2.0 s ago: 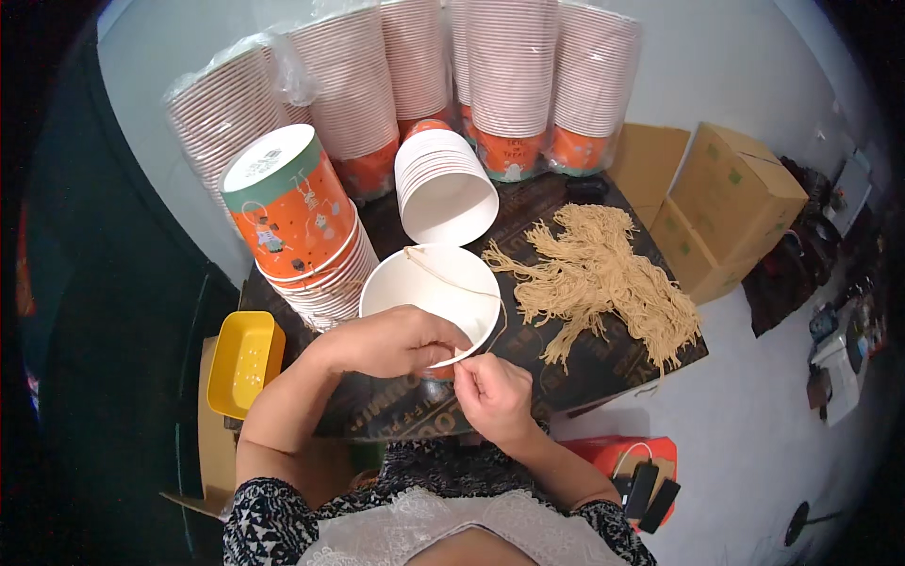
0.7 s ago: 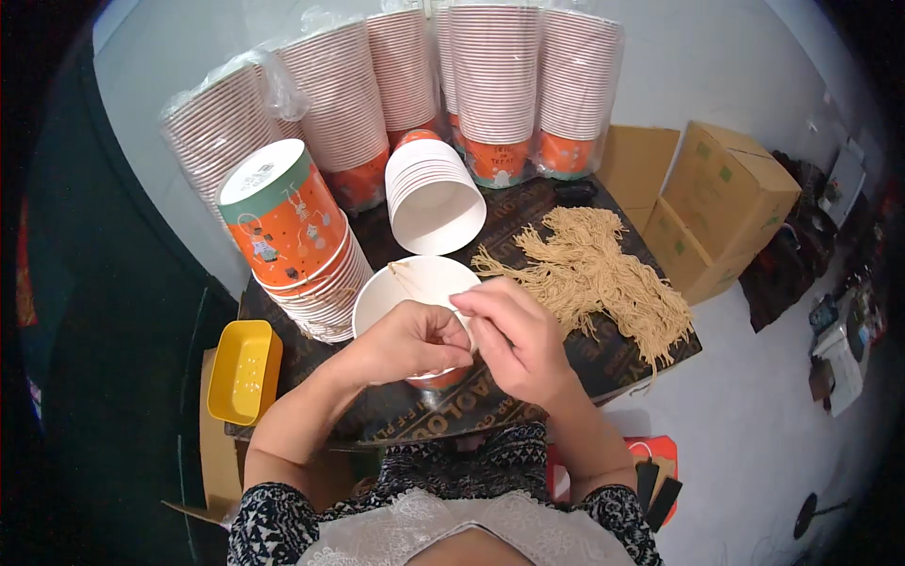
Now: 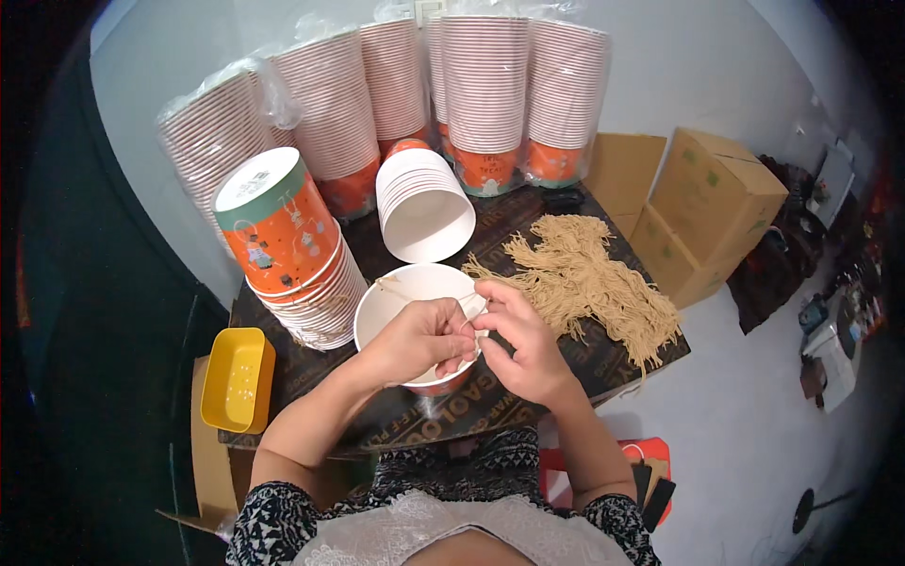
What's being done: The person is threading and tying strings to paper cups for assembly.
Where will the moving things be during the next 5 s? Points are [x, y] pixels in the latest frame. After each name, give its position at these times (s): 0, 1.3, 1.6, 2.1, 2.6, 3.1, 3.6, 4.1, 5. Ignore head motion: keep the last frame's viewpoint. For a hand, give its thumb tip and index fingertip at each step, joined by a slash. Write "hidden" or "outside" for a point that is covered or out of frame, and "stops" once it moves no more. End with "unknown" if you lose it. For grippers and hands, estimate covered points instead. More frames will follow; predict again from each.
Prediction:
tan string: [462, 299] [435, 308] [449, 311] [462, 318] [469, 320] [451, 317] [439, 309] [449, 315] [487, 316]
left hand: [473, 344]/[465, 344] [476, 346]/[473, 337] [472, 349]/[462, 344] [470, 347]/[457, 342] [450, 332]/[443, 332] [459, 368]/[453, 360] [470, 349]/[468, 342] [468, 356]/[465, 346] [451, 373]/[445, 367]
right hand: [484, 340]/[480, 328] [490, 342]/[486, 334] [487, 340]/[474, 330] [488, 355]/[490, 351] [488, 361]/[495, 355] [478, 347]/[485, 344] [479, 358]/[481, 355] [477, 359]/[473, 358] [517, 344]/[517, 348]

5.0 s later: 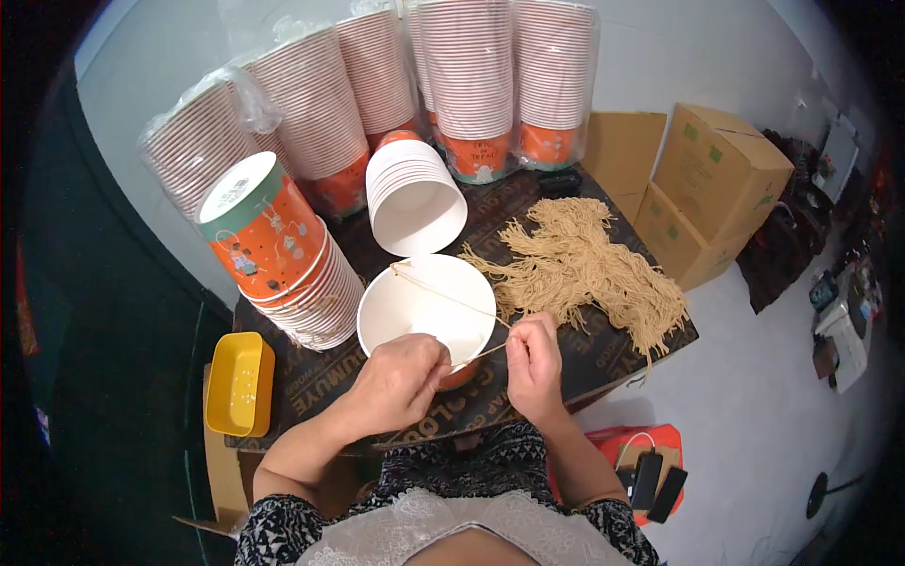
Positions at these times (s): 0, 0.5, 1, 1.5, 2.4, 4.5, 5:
orange paper cup: [426, 317] [421, 325] [217, 362] [183, 172] [255, 219] stops
tan string: [478, 310] [412, 285] [273, 417] hidden hidden hidden hidden
orange paper cup: [419, 218] [419, 218] [419, 218] [419, 218] [423, 217] [410, 333] [414, 323]
left hand: [442, 370]/[436, 365] [358, 332]/[346, 336] [164, 336]/[164, 321] [263, 163]/[261, 169] [413, 193]/[410, 185] [432, 361]/[422, 316] [429, 344]/[422, 302]
right hand: [511, 338]/[512, 341] [445, 417]/[446, 410] [484, 396]/[476, 385] [482, 396]/[476, 397] [477, 399]/[474, 395] [462, 365]/[452, 360] [489, 354]/[469, 344]

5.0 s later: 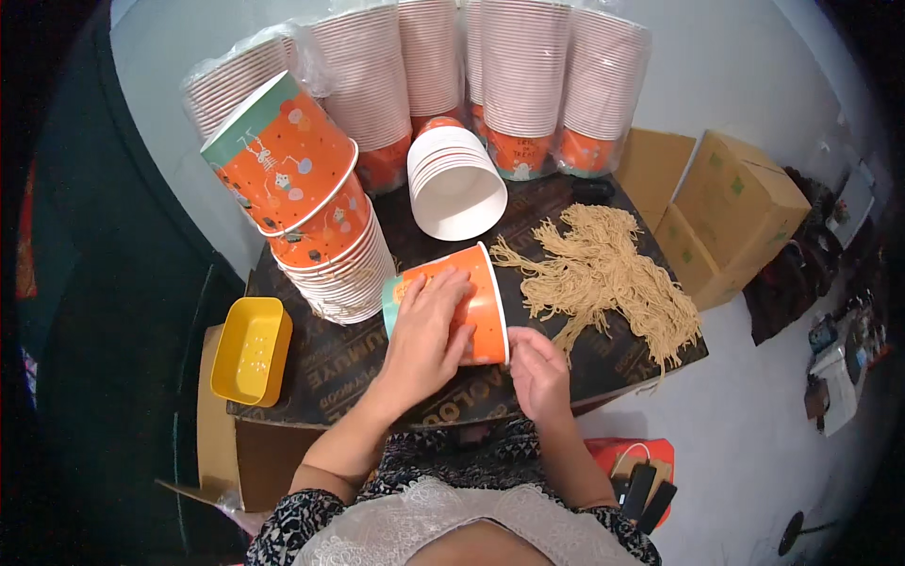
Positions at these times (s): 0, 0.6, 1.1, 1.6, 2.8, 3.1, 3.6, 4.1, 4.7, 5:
orange paper cup: [450, 307] [449, 308] [447, 312] [455, 307] [460, 333] [485, 333] [446, 326] [446, 327] [458, 309] [461, 305]
left hand: [464, 328]/[465, 285] [462, 322]/[469, 293] [472, 383]/[480, 357] [465, 390]/[473, 371] [380, 345]/[389, 278] [451, 383]/[439, 311] [447, 363]/[442, 338] [463, 368]/[453, 348] [466, 367]/[458, 352] [469, 362]/[464, 347]
right hand: [518, 345]/[499, 334] [524, 337]/[502, 333] [512, 341]/[496, 336] [507, 350]/[498, 344] [511, 389]/[495, 383] [515, 365]/[493, 349] [480, 384]/[468, 365] [487, 373]/[476, 344] [483, 364]/[479, 352] [478, 362]/[478, 352]

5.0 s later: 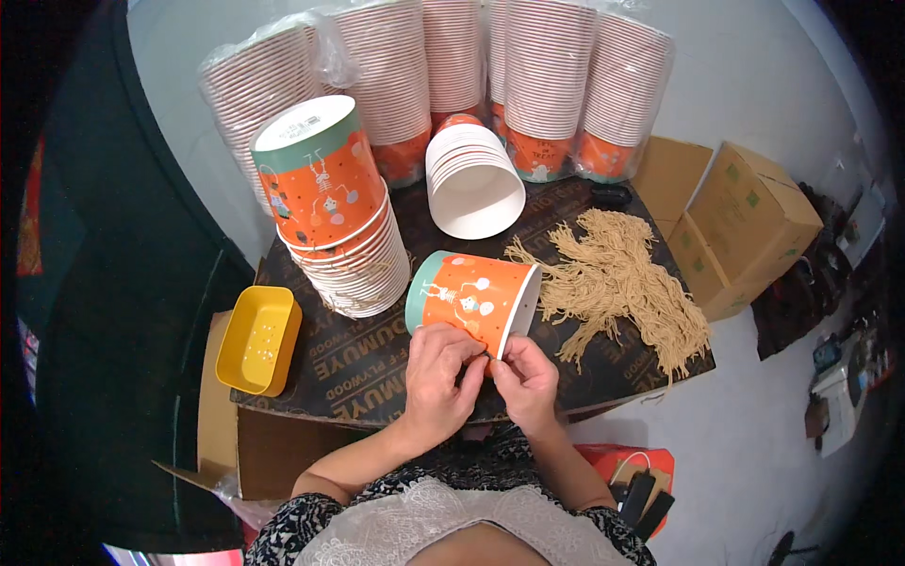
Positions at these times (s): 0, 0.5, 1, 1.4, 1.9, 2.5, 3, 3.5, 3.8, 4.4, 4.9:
orange paper cup: [474, 304] [491, 301] [481, 295] [466, 301] [454, 301] [452, 300] [448, 297] [430, 289] [445, 286] stops
left hand: [480, 362]/[477, 348] [472, 356]/[469, 348] [432, 348]/[429, 342] [238, 323]/[239, 324] [286, 317]/[285, 305] [446, 358]/[450, 341] [449, 360]/[443, 353] [458, 335]/[454, 327] [442, 317]/[452, 299] [468, 334]/[476, 318] [476, 330]/[485, 323]
right hand: [489, 363]/[489, 353] [477, 364]/[485, 355] [489, 361]/[494, 351] [490, 364]/[484, 352] [590, 330]/[592, 322] [553, 312]/[550, 307] [536, 324]/[535, 318] [504, 356]/[503, 331] [496, 352]/[492, 347] [495, 356]/[511, 333] [493, 348]/[511, 331]

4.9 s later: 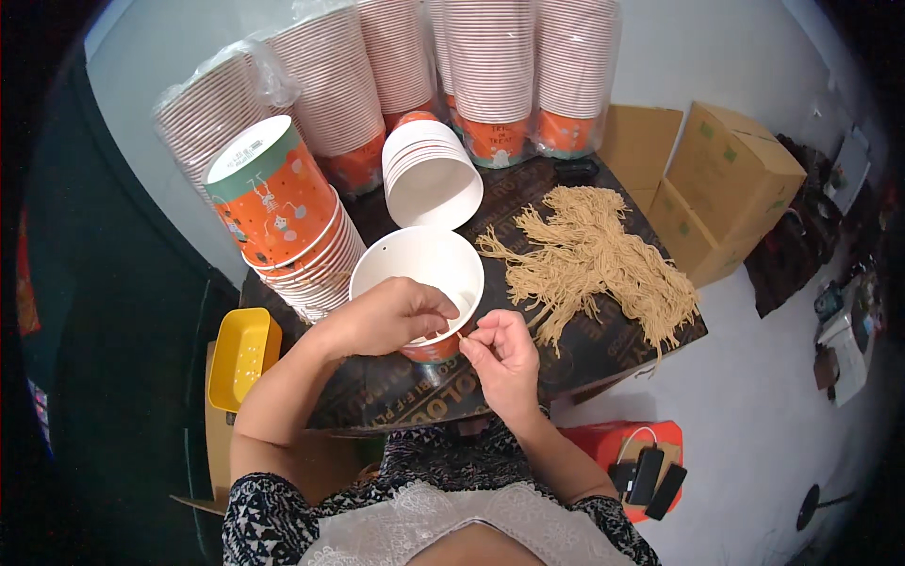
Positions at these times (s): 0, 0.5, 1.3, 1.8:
tan string: [460, 337] [458, 333] [466, 330] [478, 290]
left hand: [441, 326]/[451, 317] [451, 332]/[461, 325] [455, 327]/[448, 335] [454, 304]/[457, 311]
right hand: [463, 341]/[478, 323] [459, 336]/[473, 318] [469, 341]/[472, 337] [505, 304]/[497, 311]

